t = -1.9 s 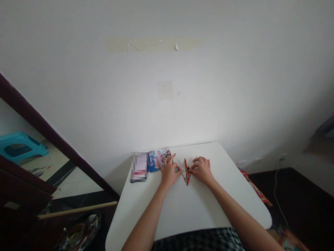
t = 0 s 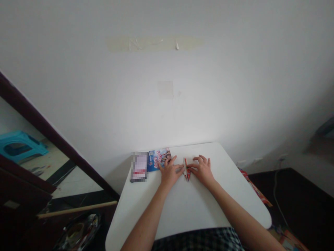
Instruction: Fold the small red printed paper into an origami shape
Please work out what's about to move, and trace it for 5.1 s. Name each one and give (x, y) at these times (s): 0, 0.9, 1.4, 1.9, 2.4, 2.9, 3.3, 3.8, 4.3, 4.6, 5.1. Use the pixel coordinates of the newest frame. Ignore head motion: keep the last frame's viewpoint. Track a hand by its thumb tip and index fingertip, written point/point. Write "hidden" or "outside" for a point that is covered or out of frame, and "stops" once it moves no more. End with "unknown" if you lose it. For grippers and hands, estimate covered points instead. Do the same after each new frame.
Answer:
left hand: (184, 170)/(184, 168) (184, 173)/(183, 170) (185, 173)/(184, 169) (185, 174)/(184, 169) (185, 173)/(183, 169) (185, 173)/(183, 169) (185, 173)/(183, 169) (185, 173)/(184, 169) (183, 170)/(183, 167) (186, 175)/(184, 167) (187, 180)/(184, 166)
right hand: (190, 169)/(188, 167) (189, 171)/(187, 166) (189, 171)/(188, 167) (189, 175)/(188, 167) (190, 177)/(188, 167) (190, 175)/(189, 168) (190, 179)/(189, 168) (190, 181)/(189, 168) (191, 169)/(189, 167) stops

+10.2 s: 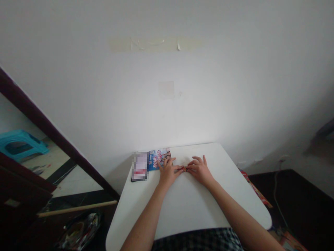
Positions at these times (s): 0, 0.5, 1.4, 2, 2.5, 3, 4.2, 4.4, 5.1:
right hand: (188, 171)/(185, 169) (188, 169)/(186, 169) (189, 166)/(189, 169) (188, 166)/(189, 169) (187, 166)/(189, 169) (187, 166)/(189, 169) (190, 167)/(189, 163) stops

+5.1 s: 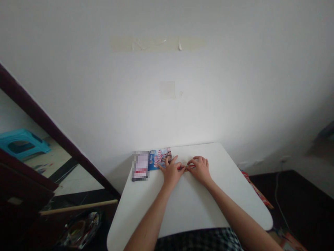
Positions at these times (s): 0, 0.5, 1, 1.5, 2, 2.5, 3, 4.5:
right hand: (188, 167)/(188, 164) (192, 167)/(188, 164) (191, 166)/(192, 165) (194, 169)/(189, 168) (195, 169)/(189, 167) (193, 170)/(187, 167) (188, 169)/(185, 166) (188, 171)/(185, 170)

